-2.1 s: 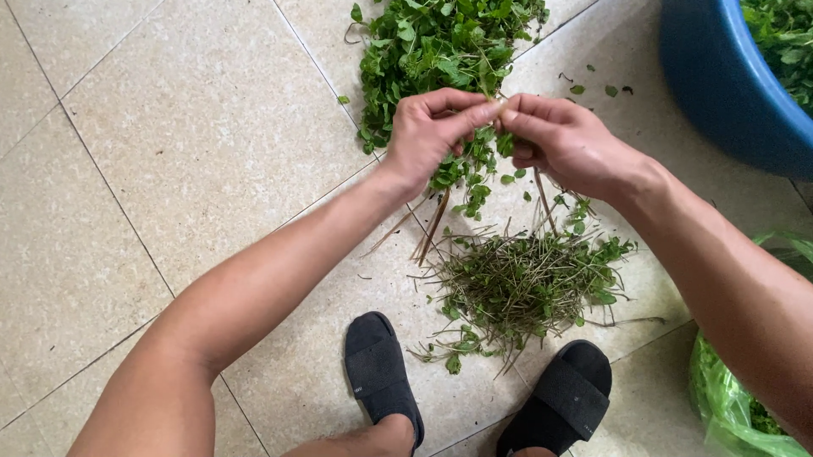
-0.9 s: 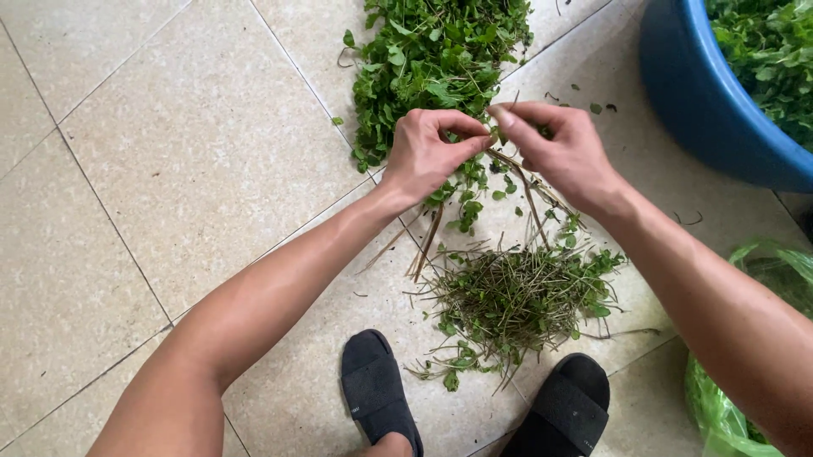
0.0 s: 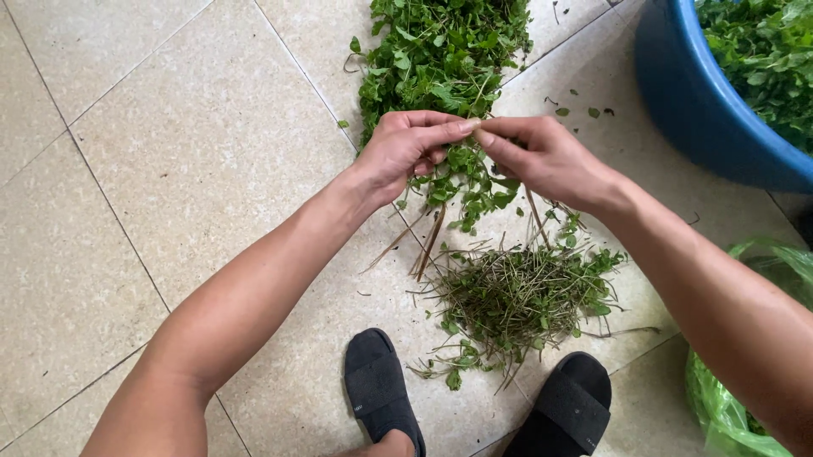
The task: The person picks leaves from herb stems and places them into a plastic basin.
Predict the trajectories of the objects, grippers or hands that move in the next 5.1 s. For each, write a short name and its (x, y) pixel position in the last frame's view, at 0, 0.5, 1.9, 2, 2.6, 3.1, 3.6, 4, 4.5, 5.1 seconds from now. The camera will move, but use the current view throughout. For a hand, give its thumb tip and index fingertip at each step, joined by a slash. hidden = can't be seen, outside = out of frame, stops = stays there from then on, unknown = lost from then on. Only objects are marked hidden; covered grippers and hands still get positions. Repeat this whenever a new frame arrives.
leafy herb sprig: (475, 142) (471, 139) (465, 122) (462, 115) hidden hidden hidden hidden hidden hidden
leafy herb sprig: hidden hidden hidden hidden (472, 215) (467, 184) (472, 173) (466, 169) (459, 182) (450, 192)
handful of picked leaves: hidden hidden hidden hidden (548, 154) (545, 152) (542, 150) (540, 149) (516, 164) hidden
left hand: (464, 128)/(466, 128) (463, 123)/(464, 125) (449, 90)/(449, 90) (443, 90)/(443, 88) (462, 204)/(458, 218) (476, 173)/(474, 172) (478, 171)/(474, 167) (465, 163)/(464, 163) (466, 174)/(468, 178) (465, 178)/(464, 174)
right hand: (482, 141)/(465, 138) (473, 147)/(473, 151) (474, 134)/(458, 149) (481, 132)/(464, 150) (552, 119)/(541, 134) (536, 133)/(517, 145) (506, 114)/(479, 135) (499, 161)/(501, 170) (481, 175)/(475, 148) (500, 154)/(495, 153)

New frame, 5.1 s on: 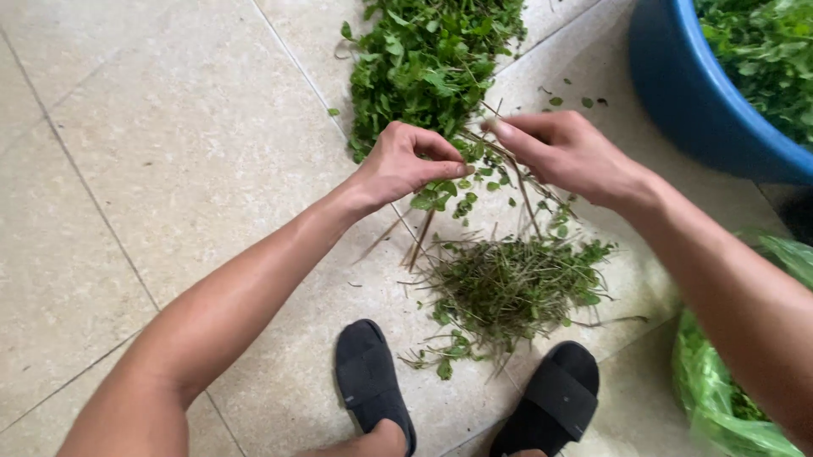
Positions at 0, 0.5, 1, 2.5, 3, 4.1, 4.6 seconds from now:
leafy herb sprig: (447, 183) (445, 174) (461, 140) hidden hidden hidden hidden
leafy herb sprig: hidden hidden hidden (451, 107) (458, 126) (482, 136) (471, 159)
left hand: (463, 168)/(461, 164) (457, 156)/(451, 158) (461, 115)/(455, 117) (438, 121)/(438, 113) (443, 124)/(453, 115) (464, 150)/(468, 141) (461, 147)/(463, 135)
right hand: (499, 143)/(493, 142) (512, 128)/(521, 166) (476, 133)/(465, 153) (504, 138)/(487, 154) (486, 115)/(472, 113) (500, 102)/(484, 100) (473, 148)/(465, 152)

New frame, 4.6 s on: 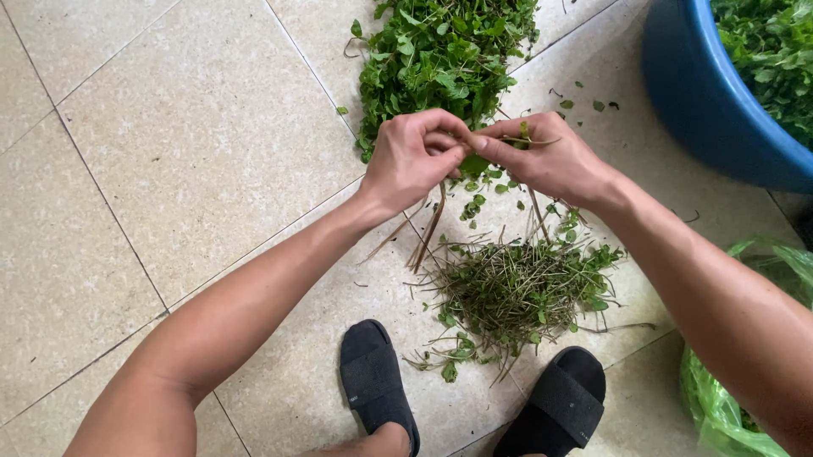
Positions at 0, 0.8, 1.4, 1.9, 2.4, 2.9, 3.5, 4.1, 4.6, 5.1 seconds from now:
leafy herb sprig: (475, 155) (431, 132) (452, 117) (451, 121) (436, 102) (449, 107) (450, 103) (452, 115) hidden hidden
handful of picked leaves: hidden hidden hidden hidden hidden (507, 133) (512, 138) (520, 148) (556, 159) (543, 167)
left hand: (465, 143)/(467, 131) (416, 136)/(421, 129) (445, 118)/(446, 119) (441, 103)/(444, 102) (428, 95)/(431, 102) (442, 96)/(447, 104) (448, 107)/(450, 113) (461, 152)/(462, 159) (463, 144)/(458, 155) (438, 157)/(442, 150)
right hand: (477, 144)/(469, 147) (535, 109)/(535, 145) (467, 141)/(477, 157) (469, 133)/(463, 155) (506, 118)/(502, 136) (467, 129)/(450, 130) (479, 136)/(469, 145) (518, 131)/(507, 152) (537, 120)/(527, 144) (519, 139)/(503, 159)

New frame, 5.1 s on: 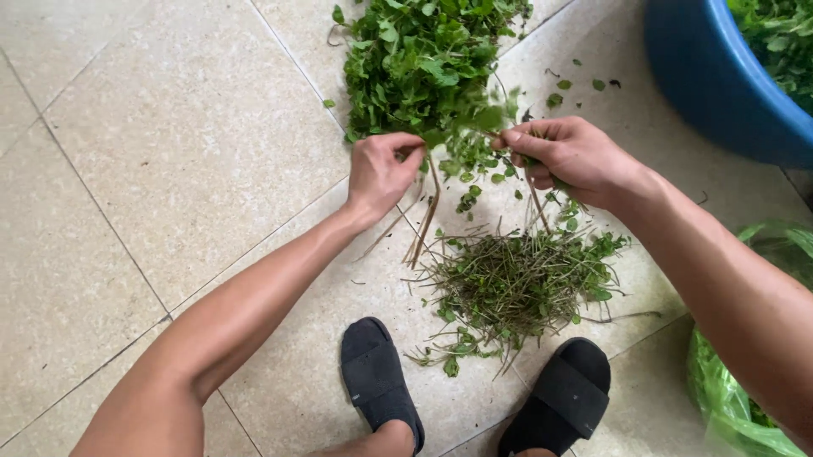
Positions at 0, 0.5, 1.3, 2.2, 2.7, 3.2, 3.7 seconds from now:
leafy herb sprig: (457, 129) (456, 113) (476, 122) (458, 170) (482, 169) (473, 163) (442, 141)
handful of picked leaves: (536, 160) (539, 116) (542, 161) (544, 128) (545, 155) (570, 130) hidden
left hand: (428, 153)/(432, 146) (424, 156)/(424, 150) (466, 150)/(457, 127) (452, 192)/(453, 190) (457, 181)/(461, 175) (442, 172)/(446, 167) (424, 163)/(423, 160)
right hand: (509, 131)/(494, 153) (500, 114)/(501, 99) (502, 109)/(509, 133) (500, 117)/(491, 104) (565, 68)/(495, 134) (517, 150)/(517, 153) (509, 233)/(504, 216)

